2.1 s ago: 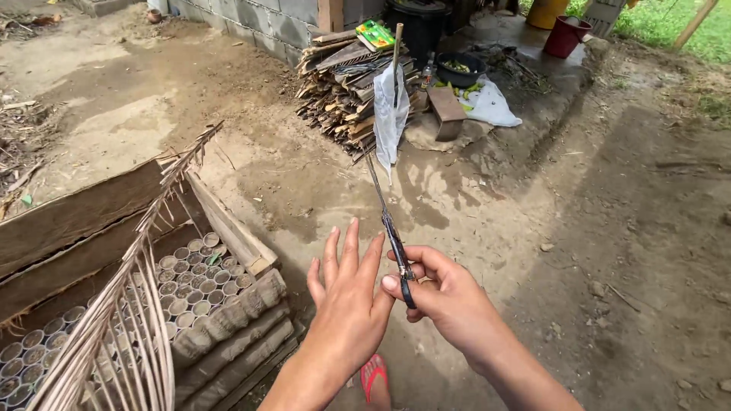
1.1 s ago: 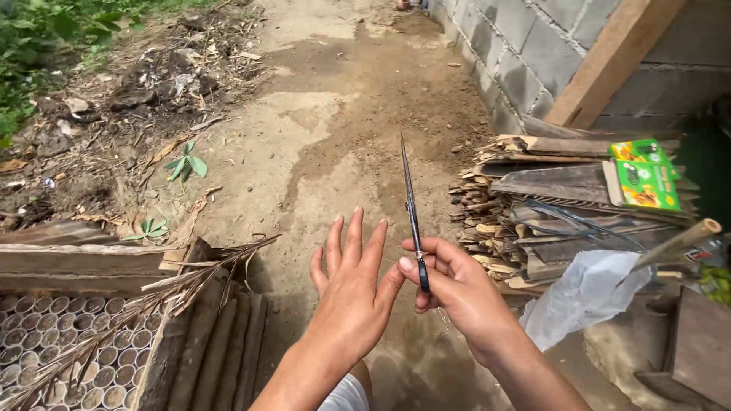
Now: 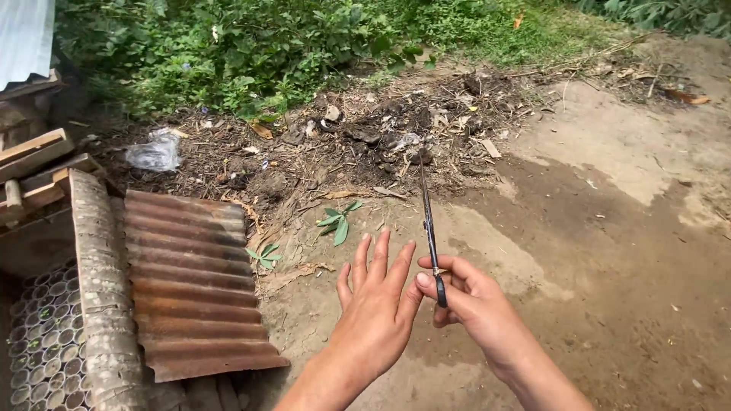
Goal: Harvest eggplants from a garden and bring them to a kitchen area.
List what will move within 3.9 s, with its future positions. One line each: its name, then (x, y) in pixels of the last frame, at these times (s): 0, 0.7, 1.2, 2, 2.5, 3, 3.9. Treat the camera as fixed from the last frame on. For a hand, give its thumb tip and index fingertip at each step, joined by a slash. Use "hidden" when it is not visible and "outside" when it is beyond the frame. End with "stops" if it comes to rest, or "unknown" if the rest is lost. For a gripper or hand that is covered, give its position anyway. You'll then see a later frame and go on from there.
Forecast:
black-handled scissors: (429, 228) (359, 65) (350, 20) outside outside outside outside
left hand: (418, 282)/(408, 245) (356, 85)/(346, 75) (348, 38)/(343, 34) (345, 2)/outside outside outside outside
right hand: (424, 278)/(418, 266) (358, 81)/(358, 90) (350, 31)/(347, 41) outside/(344, 4) outside outside outside

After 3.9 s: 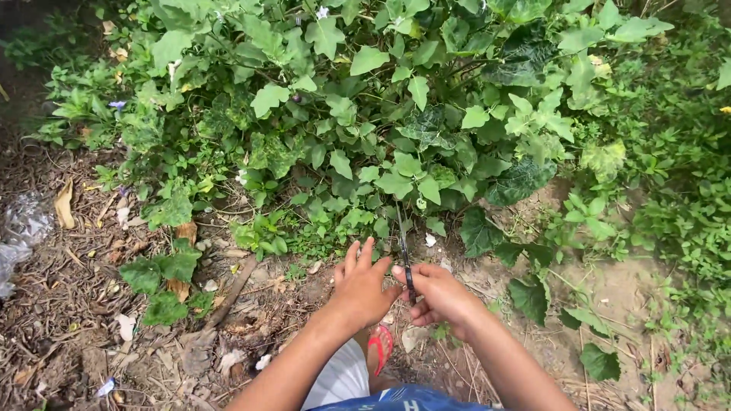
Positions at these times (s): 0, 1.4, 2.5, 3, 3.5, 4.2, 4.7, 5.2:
black-handled scissors: (404, 251) (375, 200) (379, 203) (377, 206) (383, 203) (389, 195) (412, 179) (432, 164)
left hand: (397, 291)/(387, 258) (364, 231)/(353, 216) (368, 220)/(357, 207) (367, 222)/(357, 209) (366, 194)/(369, 188) (380, 199)/(377, 195) (363, 170)/(358, 168) (376, 171)/(375, 173)
right hand: (396, 270)/(400, 284) (369, 197)/(370, 209) (375, 195)/(371, 207) (371, 200)/(371, 209) (388, 207)/(387, 216) (395, 203)/(394, 213) (425, 189)/(426, 197) (428, 160)/(430, 171)

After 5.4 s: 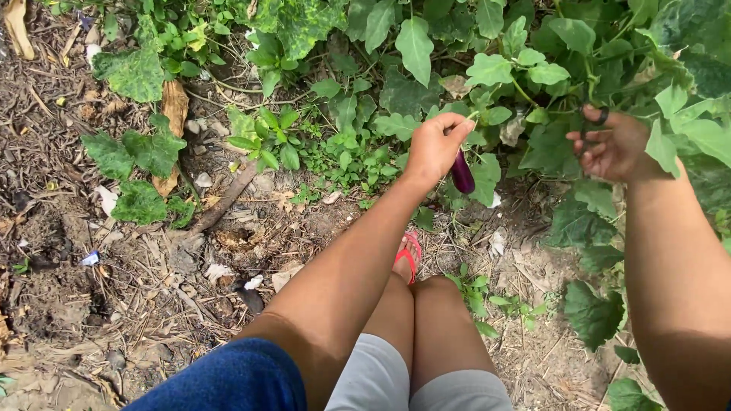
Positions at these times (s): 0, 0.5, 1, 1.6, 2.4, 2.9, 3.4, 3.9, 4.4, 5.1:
black-handled scissors: (591, 112) (589, 104) (588, 93) (647, 108) (626, 141) (615, 110) (604, 82) (594, 55) (593, 90) (623, 233)
long-stemmed purple eggplant: (461, 172) (459, 182) (473, 155) (510, 120) (545, 48) (535, 44) (534, 49) (510, 49) (469, 118) (509, 227)
purple eggplant: hidden hidden hidden hidden hidden hidden hidden outside (541, 64) (513, 156)
left hand: (471, 124)/(468, 128) (467, 131)/(466, 137) (513, 96)/(503, 103) (537, 77)/(544, 57) outside outside outside (545, 3)/outside (538, 90)/(525, 81) (530, 144)/(528, 153)
right hand: (589, 106)/(585, 122) (565, 103)/(553, 109) (598, 108)/(575, 120) (634, 101)/(641, 104) (609, 182)/(610, 175) (574, 93)/(599, 106) (567, 77)/(585, 94) (573, 74)/(577, 82) (580, 96)/(578, 117) (609, 262)/(550, 247)

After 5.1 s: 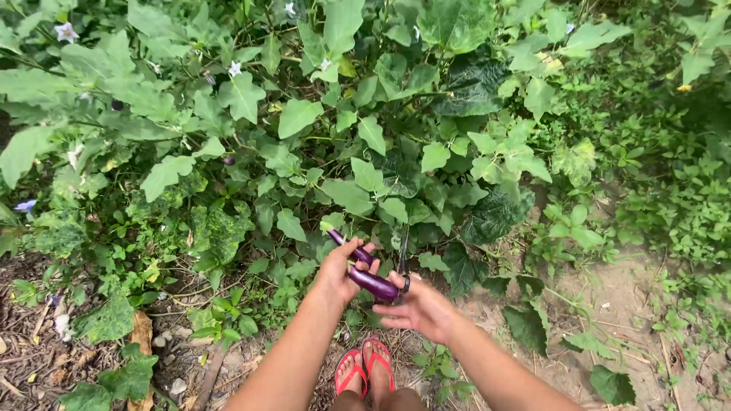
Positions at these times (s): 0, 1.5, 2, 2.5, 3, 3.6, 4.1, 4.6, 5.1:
black-handled scissors: (402, 260) (409, 264) (367, 278) (439, 306) (542, 270) (543, 233) (661, 216) outside outside
long-stemmed purple eggplant: (372, 284) (311, 312) (271, 346) (335, 351) (397, 272) (445, 282) (575, 233) (660, 195) (695, 93)
purple eggplant: (353, 249) (341, 306) (300, 330) (359, 333) (422, 257) (471, 268) (599, 231) (679, 202) (718, 97)
left hand: (355, 240)/(360, 244) (309, 271)/(340, 254) (254, 300)/(280, 279) (331, 307)/(358, 290) (388, 230)/(414, 211) (445, 235)/(458, 235) (588, 195)/(590, 196) (675, 165)/(677, 171) (722, 61)/(723, 66)
right hand: (395, 276)/(387, 283) (361, 317)/(373, 293) (329, 331)/(337, 306) (385, 346)/(390, 322) (520, 297)/(503, 292) (533, 265)/(521, 273) (645, 238)/(622, 247) outside/(715, 225) outside

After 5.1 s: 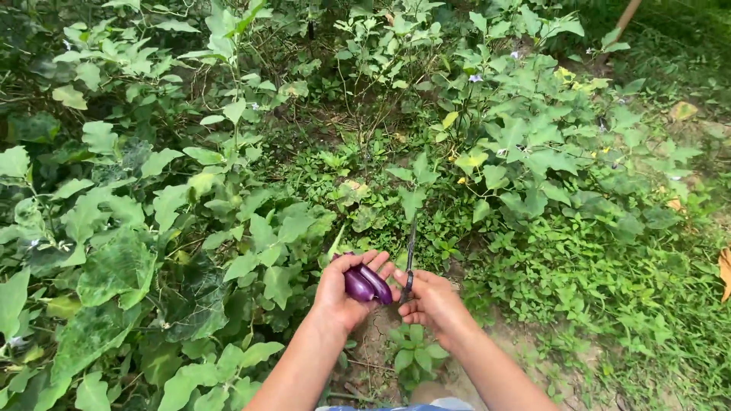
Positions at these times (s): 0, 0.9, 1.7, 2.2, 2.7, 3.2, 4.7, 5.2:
black-handled scissors: (410, 253) (387, 117) outside outside (326, 12) (326, 13) outside outside
long-stemmed purple eggplant: (356, 285) (360, 152) (347, 78) (319, 54) (297, 51) (296, 52) (340, 1) outside
purple eggplant: (376, 283) (373, 150) (358, 81) (327, 51) hidden hidden outside outside
small dark purple eggplant: hidden (311, 25) (311, 25) (311, 25) (311, 25) (311, 25) (350, 3) outside
left hand: (359, 257)/(374, 251) (362, 131)/(365, 135) (348, 59)/(346, 63) (317, 37)/(318, 41) (295, 40)/(296, 43) (301, 42)/(301, 45) outside outside
right hand: (400, 273)/(395, 282) (385, 129)/(382, 138) (388, 1)/(387, 4) outside (326, 13)/(337, 16) (327, 14)/(330, 17) outside outside

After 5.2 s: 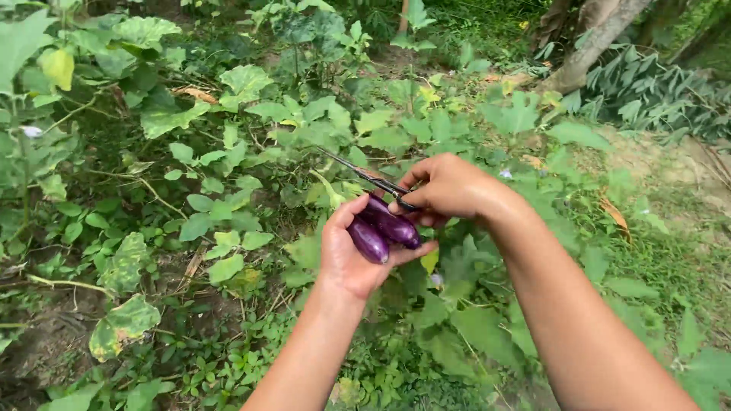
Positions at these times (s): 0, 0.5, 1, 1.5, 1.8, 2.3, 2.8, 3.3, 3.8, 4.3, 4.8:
black-handled scissors: (375, 180) outside outside outside outside hidden hidden hidden hidden hidden hidden
long-stemmed purple eggplant: (367, 239) outside outside outside outside outside hidden hidden hidden hidden hidden
purple eggplant: (393, 225) outside outside outside outside outside hidden hidden hidden hidden hidden
small dark purple eggplant: (379, 207) outside outside hidden hidden hidden hidden hidden hidden hidden hidden
left hand: (363, 200)/(382, 197) outside outside outside outside unknown
right hand: (401, 204)/(400, 198) outside outside outside outside unknown

